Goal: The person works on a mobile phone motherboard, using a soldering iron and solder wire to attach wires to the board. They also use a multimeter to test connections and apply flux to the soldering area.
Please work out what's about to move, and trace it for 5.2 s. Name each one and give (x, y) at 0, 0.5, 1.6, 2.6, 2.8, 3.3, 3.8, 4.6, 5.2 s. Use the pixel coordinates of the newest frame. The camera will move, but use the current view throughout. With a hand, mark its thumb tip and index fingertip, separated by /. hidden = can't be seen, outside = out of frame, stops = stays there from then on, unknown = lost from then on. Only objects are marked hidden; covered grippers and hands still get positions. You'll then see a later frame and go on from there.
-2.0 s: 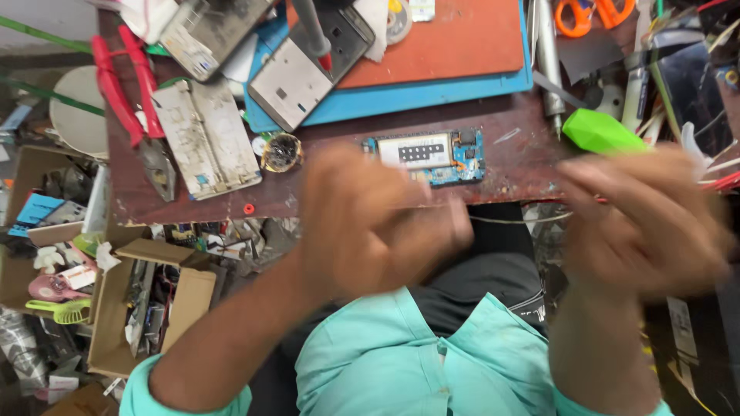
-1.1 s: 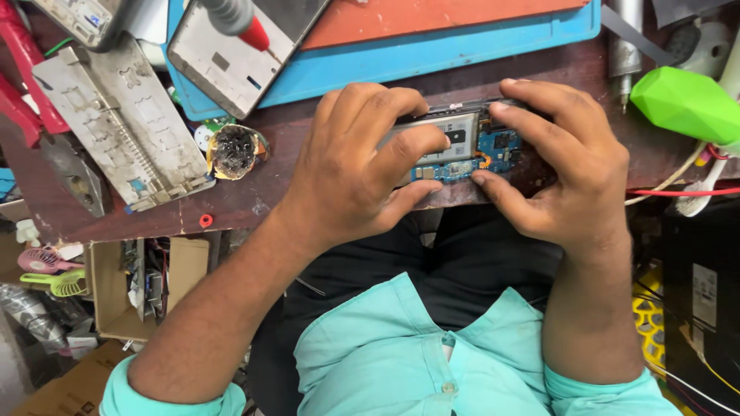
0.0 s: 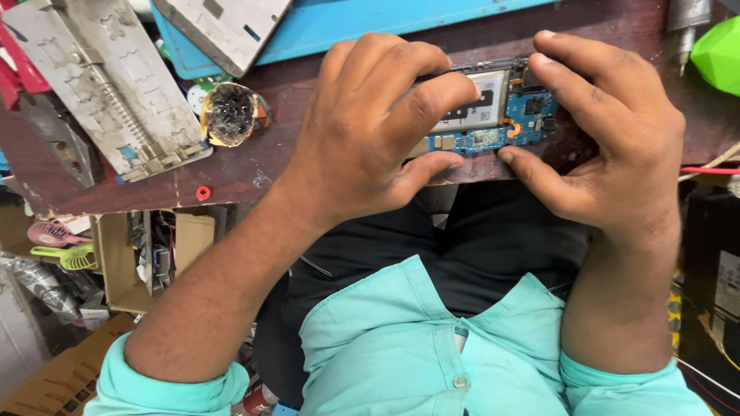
opened phone with blue motherboard: (476, 110) (477, 110) (479, 110) (472, 110) (477, 107) (488, 106) (501, 102) (480, 113) (477, 121)
left hand: (449, 165)/(464, 93) (451, 168)/(459, 96) (457, 162)/(470, 87) (460, 159)/(476, 84) (460, 155)/(471, 82) (465, 157)/(474, 82) (466, 148)/(466, 76) (444, 157)/(487, 82) (440, 159)/(490, 85)
right hand: (509, 147)/(536, 63) (506, 147)/(534, 70) (537, 122)/(549, 53) (521, 124)/(562, 6) (524, 121)/outside (577, 90)/outside (581, 86)/(625, 9) (533, 137)/(547, 36) (519, 167)/(537, 52)

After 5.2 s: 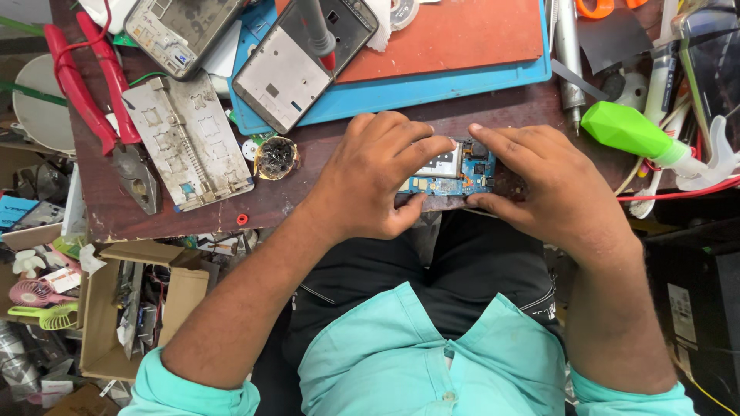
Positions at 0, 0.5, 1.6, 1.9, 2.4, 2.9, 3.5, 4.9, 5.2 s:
opened phone with blue motherboard: (439, 166) (443, 151) (428, 148) (429, 152) (446, 156) (444, 153) (441, 147) (446, 153) (446, 152)
left hand: (418, 200)/(447, 146) (421, 194)/(444, 128) (428, 192)/(441, 105) (425, 192)/(441, 110) (427, 195)/(441, 123) (424, 191)/(430, 140) stops
right hand: (476, 205)/(476, 125) (490, 172)/(484, 119) (486, 172)/(448, 147) (491, 135)/(482, 88) (530, 149)/(538, 133) (488, 163)/(511, 138) (486, 166)/(498, 141) (432, 285)/(422, 257) (430, 244)/(425, 222)

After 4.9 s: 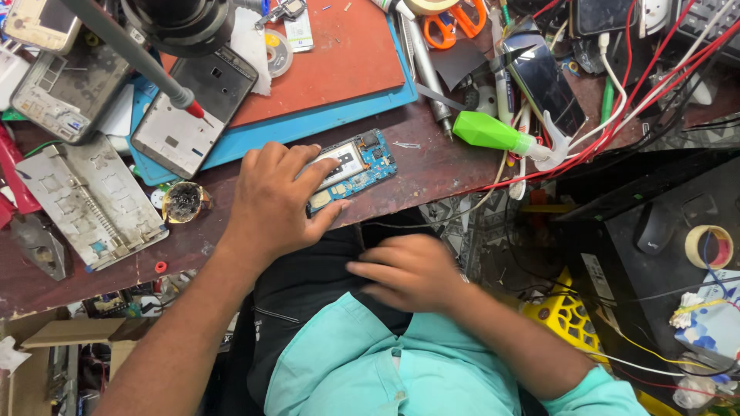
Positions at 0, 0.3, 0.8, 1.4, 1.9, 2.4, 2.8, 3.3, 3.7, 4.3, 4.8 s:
gray multimeter probe with red lead: hidden hidden hidden hidden hidden hidden hidden (583, 167) (583, 222) (492, 331) (458, 282)
thin red wire with taped clip end: hidden hidden hidden hidden outside (698, 62) (655, 46) outside (551, 82) (403, 173) (353, 213)
left hand: (343, 209)/(334, 163) (342, 207)/(333, 163) (337, 209)/(328, 164) (338, 205)/(329, 158) (363, 203)/(347, 161) (648, 135)/(645, 129) (674, 39)/(670, 55) outside outside/(622, 4) (406, 190)/(411, 167) (351, 221)/(363, 200)
right hand: (366, 294)/(350, 269) (368, 259)/(360, 239) (364, 256)/(358, 243) outside outside outside (581, 155)/(628, 90) (554, 164)/(571, 138) (577, 233)/(541, 229) (505, 344)/(467, 312) (465, 275)/(447, 252)

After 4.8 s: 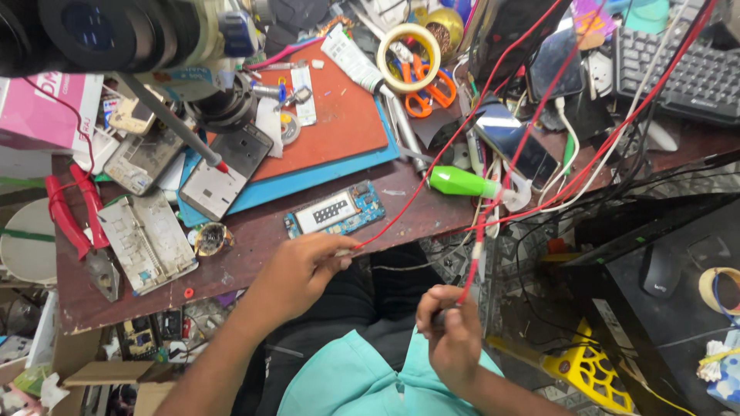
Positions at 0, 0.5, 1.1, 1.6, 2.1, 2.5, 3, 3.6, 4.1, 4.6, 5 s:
gray multimeter probe with red lead: (445, 318) (405, 309) (400, 254) (434, 301) (471, 267) (466, 260) (454, 261) (449, 229) stops
thin red wire with taped clip end: (346, 251) (389, 267) (375, 245) (392, 264) (318, 214) (348, 248) (358, 247) (364, 241) stops
left hand: (344, 258)/(354, 240) (384, 336)/(394, 284) (384, 287)/(388, 254) (395, 307)/(401, 272) (314, 238)/(312, 207) (331, 262)/(334, 244) (339, 259)/(344, 240) (356, 259)/(349, 239) (343, 238)/(366, 216) (334, 238)/(368, 217) (333, 236)/(367, 216)
right hand: (451, 311)/(435, 289) (417, 312)/(422, 291) (393, 312)/(397, 296) (405, 320)/(398, 304) (433, 254)/(429, 244) (434, 243)/(433, 234) (400, 248)/(406, 238) (398, 225)/(401, 215) (401, 231)/(416, 214) (398, 233)/(413, 220) (396, 231)/(411, 220)

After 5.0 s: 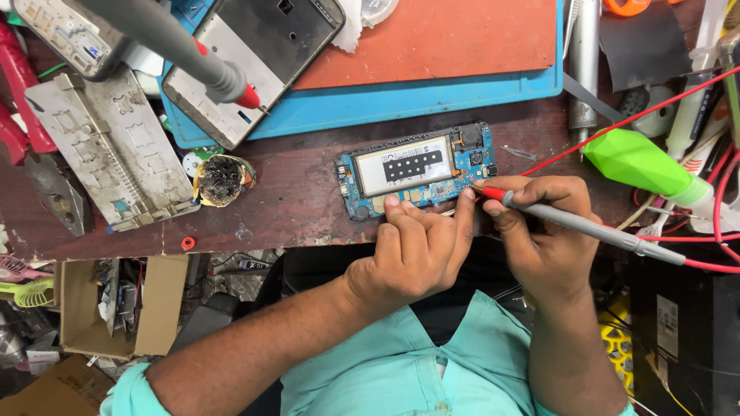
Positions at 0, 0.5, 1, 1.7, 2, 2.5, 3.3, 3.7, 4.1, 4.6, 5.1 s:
gray multimeter probe with red lead: (582, 224) (573, 222) (556, 252) (553, 253) (541, 273) (524, 282) (537, 276) (541, 273) (537, 269) (539, 267) (720, 317)
thin red wire with taped clip end: (449, 213) (454, 203) (458, 206) (461, 201) (453, 209) (447, 213) (453, 210) stops
left hand: (405, 196)/(466, 180) (456, 202)/(452, 184) (457, 192)/(460, 178) (455, 193)/(456, 180) (447, 200)/(451, 185) (461, 210)/(453, 191) (431, 199)/(461, 177) (436, 198)/(455, 180) (438, 195)/(454, 181) (447, 196)/(451, 184) (439, 222)/(436, 199)
right hand: (492, 200)/(524, 194) (486, 199)/(512, 194) (497, 215)/(500, 194) (494, 207)/(504, 189) (491, 227)/(498, 205) (482, 234)/(495, 220) (489, 232)/(497, 213) (491, 232)/(506, 201) (524, 181)/(535, 159) (524, 187)/(536, 180) (679, 298)/(633, 280)

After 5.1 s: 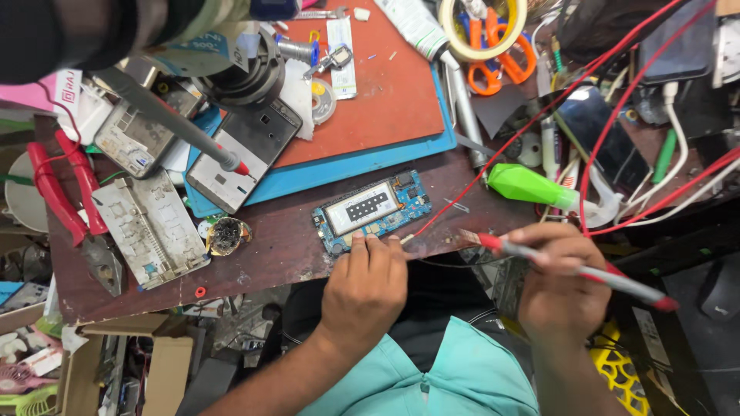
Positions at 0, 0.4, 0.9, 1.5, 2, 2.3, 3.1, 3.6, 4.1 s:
gray multimeter probe with red lead: (572, 269) (460, 321) (455, 292) (443, 355) stops
thin red wire with taped clip end: (407, 239) (431, 260) (453, 262) (459, 285) (416, 236) (410, 226) (388, 239) (388, 232) (389, 239)
left hand: (397, 251)/(391, 233) (399, 265)/(409, 248) (430, 275)/(437, 263) (439, 293)/(451, 285) (399, 248)/(391, 223) (406, 246)/(393, 236) (378, 256)/(362, 255) (366, 241)/(380, 236) (384, 245)/(380, 241)
right hand: (565, 270)/(541, 267) (448, 327)/(458, 321) (438, 291)/(461, 291) (456, 292)/(461, 280) (424, 231)/(427, 225) (420, 209)/(417, 215) (400, 225)/(396, 232) (394, 223)/(395, 228) (391, 231)/(393, 237)

